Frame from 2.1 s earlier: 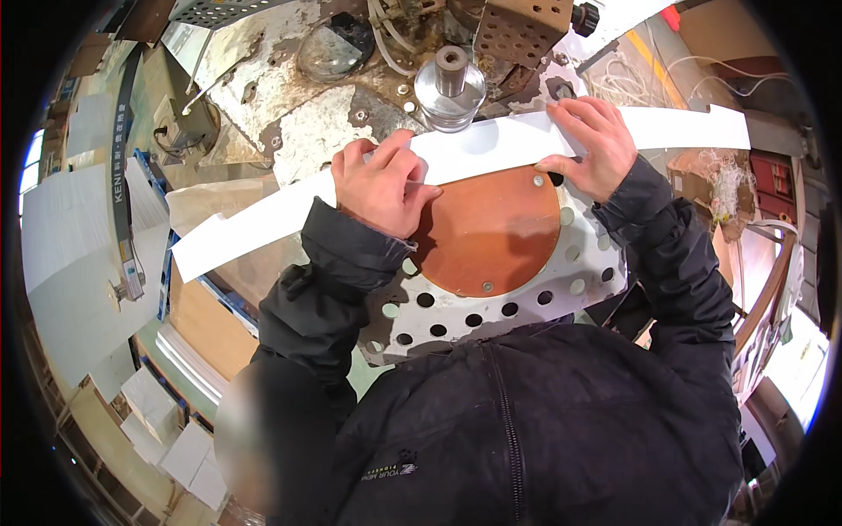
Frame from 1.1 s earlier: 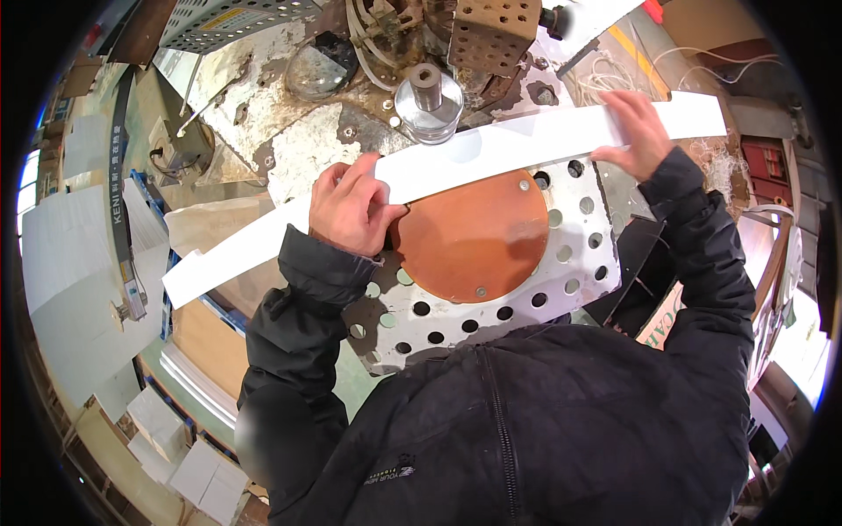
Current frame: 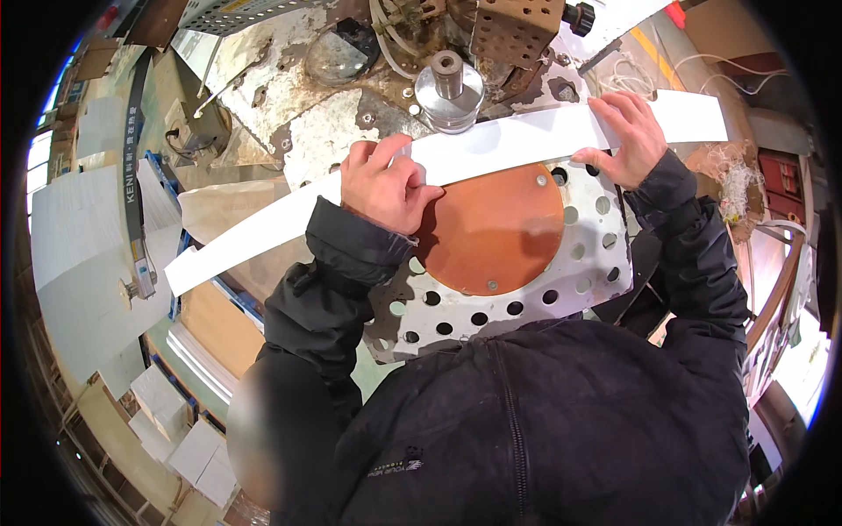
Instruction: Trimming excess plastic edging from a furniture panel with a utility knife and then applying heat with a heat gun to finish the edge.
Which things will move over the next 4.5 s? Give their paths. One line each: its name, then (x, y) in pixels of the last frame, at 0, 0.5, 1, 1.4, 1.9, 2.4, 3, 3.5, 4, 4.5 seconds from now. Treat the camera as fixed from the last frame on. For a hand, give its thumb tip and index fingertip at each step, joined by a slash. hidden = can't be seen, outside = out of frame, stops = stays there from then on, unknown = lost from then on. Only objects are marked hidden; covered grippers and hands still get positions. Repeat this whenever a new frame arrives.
long white notched furniture panel: (437, 158) (440, 156) (445, 157) (442, 160) (445, 157) (430, 160) (416, 166) (396, 173) (353, 198) (441, 170)
left hand: (429, 192)/(410, 186) (441, 190)/(420, 183) (438, 190)/(421, 182) (404, 200)/(387, 191) (440, 189)/(426, 172) (410, 198)/(401, 184) (369, 212)/(361, 197) (339, 221)/(329, 210) (446, 203)/(441, 183) (436, 212)/(418, 190)
right hand: (579, 153)/(596, 100) (547, 160)/(568, 105) (520, 166)/(534, 105) (647, 140)/(676, 102) (644, 139)/(671, 99) (624, 142)/(645, 99) (595, 148)/(623, 98) (573, 160)/(605, 107) (562, 178)/(596, 119) (539, 178)/(566, 112)

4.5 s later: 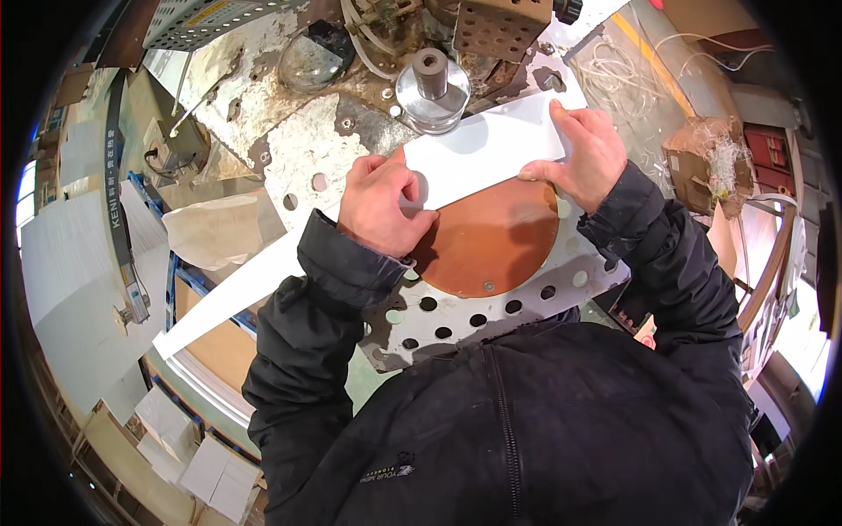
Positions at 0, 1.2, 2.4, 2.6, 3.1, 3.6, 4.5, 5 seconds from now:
long white notched furniture panel: (428, 172) (354, 234) (478, 379) (524, 403) (505, 494) outside outside outside
left hand: (426, 216)/(405, 195) (329, 299)/(272, 248) (496, 407)/(464, 406) (536, 398)/(501, 398) (541, 428)/(509, 438) (543, 506)/(529, 490) (542, 521)/(531, 506) outside/(529, 516)
right hand: (529, 173)/(554, 103) (459, 199)/(477, 119) (607, 428)/(517, 368) (638, 497)/(526, 480) outside outside outside outside

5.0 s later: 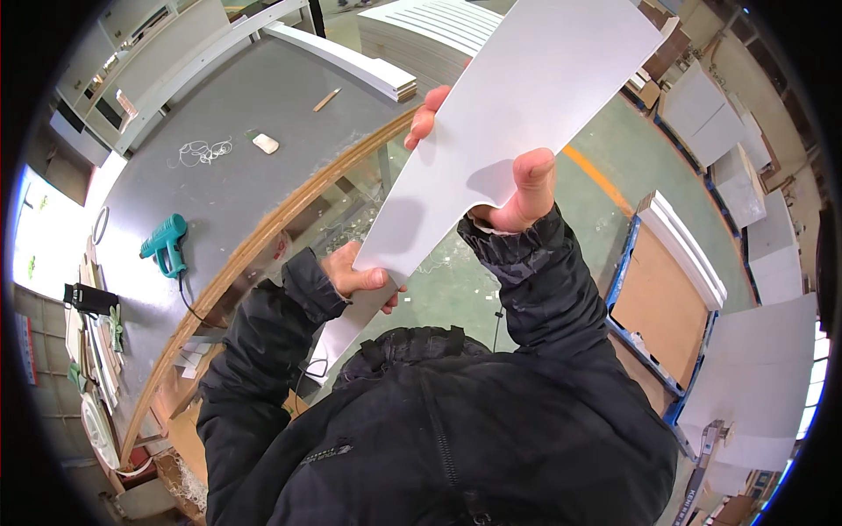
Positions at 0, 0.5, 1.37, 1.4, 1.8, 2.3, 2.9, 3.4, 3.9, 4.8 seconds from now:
long white notched furniture panel: (434, 197) (448, 218) (455, 226) (454, 226) (451, 233) (238, 135) (235, 194) (234, 188) (257, 177) (281, 176)
left hand: (382, 278)/(400, 274) (382, 287)/(404, 292) (377, 313)/(387, 314) (376, 314)/(386, 316) (375, 319)/(383, 313) (240, 160)/(293, 148) (175, 190)/(215, 160) (271, 182)/(313, 159) (220, 158)/(274, 126) (282, 176)/(334, 130)
right hand: (554, 165)/(447, 70) (518, 271)/(448, 119) (634, 168)/(516, 99) (634, 171)/(511, 102) (616, 168)/(497, 126) (396, 290)/(415, 219) (422, 254)/(433, 219) (379, 249)/(394, 211) (412, 252)/(428, 205) (400, 238)/(438, 186)

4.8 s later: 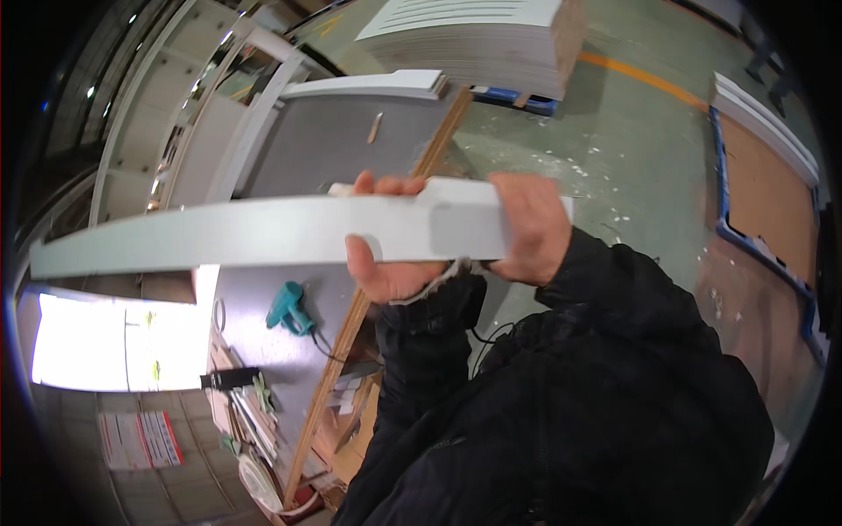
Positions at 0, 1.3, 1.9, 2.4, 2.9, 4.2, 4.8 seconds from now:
long white notched furniture panel: (355, 226) (366, 189) (383, 164) (372, 153) (385, 168) (379, 169) (359, 158)
knife with white wrapped handle: (327, 198) (327, 198) (336, 193) (412, 185) (479, 237) (440, 225) (410, 156)
left hand: (344, 241)/(370, 177) (441, 188)/(449, 186) (369, 189)/(361, 193) (393, 207)/(411, 206) (463, 218)/(459, 194) (449, 219)/(449, 199) (352, 169)/(350, 172)
right hand: (485, 238)/(495, 177) (538, 238)/(536, 211) (479, 193)/(488, 191) (437, 189)/(446, 185) (494, 247)/(497, 244) (453, 215)/(466, 225) (487, 186)/(498, 177)

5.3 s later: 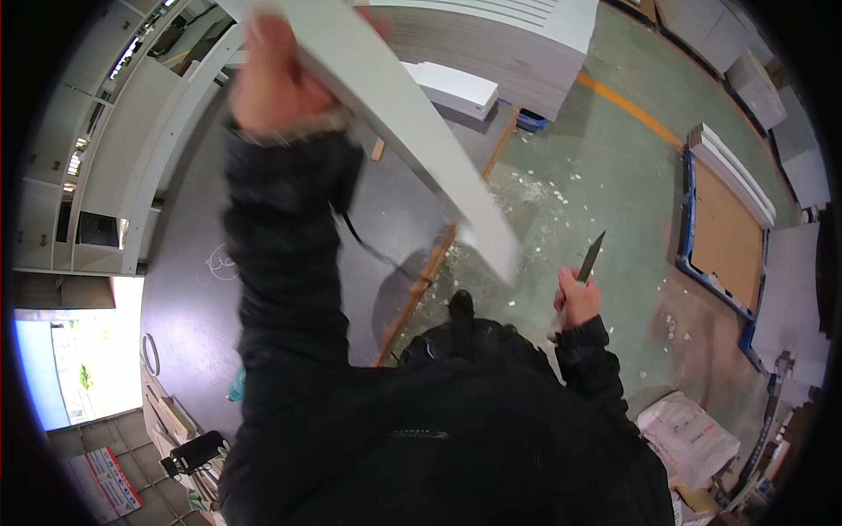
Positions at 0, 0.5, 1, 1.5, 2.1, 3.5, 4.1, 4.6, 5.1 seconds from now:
long white notched furniture panel: (375, 85) (482, 182) (427, 225) (376, 214) (369, 211) (362, 198) (417, 231) stops
knife with white wrapped handle: (581, 276) (599, 336) (563, 399) (551, 323) (485, 289) (561, 223) (532, 230) (484, 213) (416, 190)
left hand: (251, 17)/outside (431, 183)/(442, 147) (301, 193)/(310, 167) (473, 276)/(485, 243) (462, 281)/(468, 257) (441, 243)/(457, 258) (473, 257)/(464, 252) (480, 257)/(471, 251) (488, 257)/(480, 253)
right hand: (566, 270)/(566, 275) (592, 322)/(591, 326) (551, 397)/(547, 406) (553, 330)/(547, 322) (493, 283)/(491, 284) (576, 267)/(563, 237) (555, 265)/(544, 241) (527, 243)/(512, 222) (479, 213)/(461, 196)

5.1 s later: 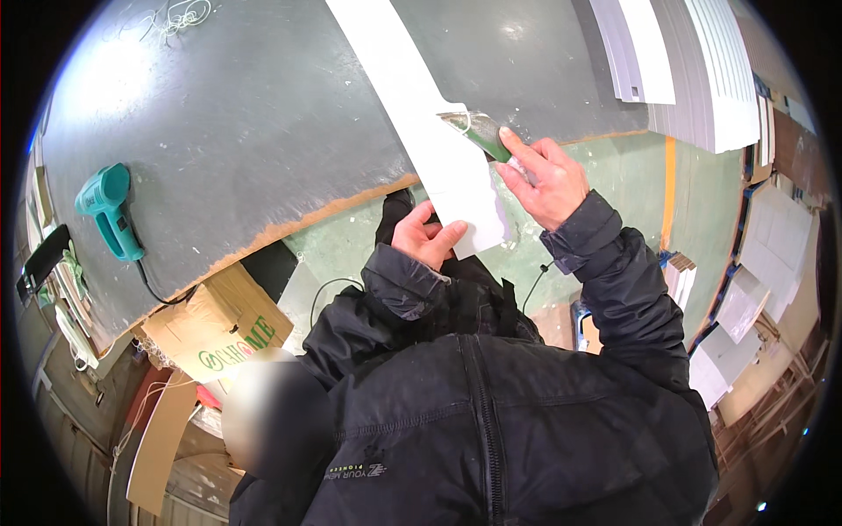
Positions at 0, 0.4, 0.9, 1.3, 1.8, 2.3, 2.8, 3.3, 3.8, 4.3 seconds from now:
long white notched furniture panel: (410, 105) (412, 98) (410, 83) (410, 82) (406, 134) (419, 168) (416, 163) (410, 172) (407, 176) (451, 120)
knife with white wrapped handle: (489, 139) (515, 123) (473, 110) (399, 20) (511, 225) (519, 256) (514, 241) (486, 268) (510, 259) (610, 283)
left hand: (458, 222)/(453, 199) (456, 206)/(450, 190) (458, 213)/(453, 196) (463, 213)/(457, 196) (446, 254)/(442, 237) (457, 266)/(449, 247) (450, 262)/(443, 243) (449, 258)/(420, 216) (445, 256)/(423, 219) (506, 234)/(506, 224)
right hand: (501, 172)/(501, 133) (538, 139)/(519, 105) (498, 130)/(479, 95) (421, 34)/(414, 9) (514, 248)/(511, 204) (485, 250)/(482, 209) (490, 233)/(478, 198) (467, 235)/(465, 202) (506, 281)/(504, 237) (594, 302)/(613, 268)

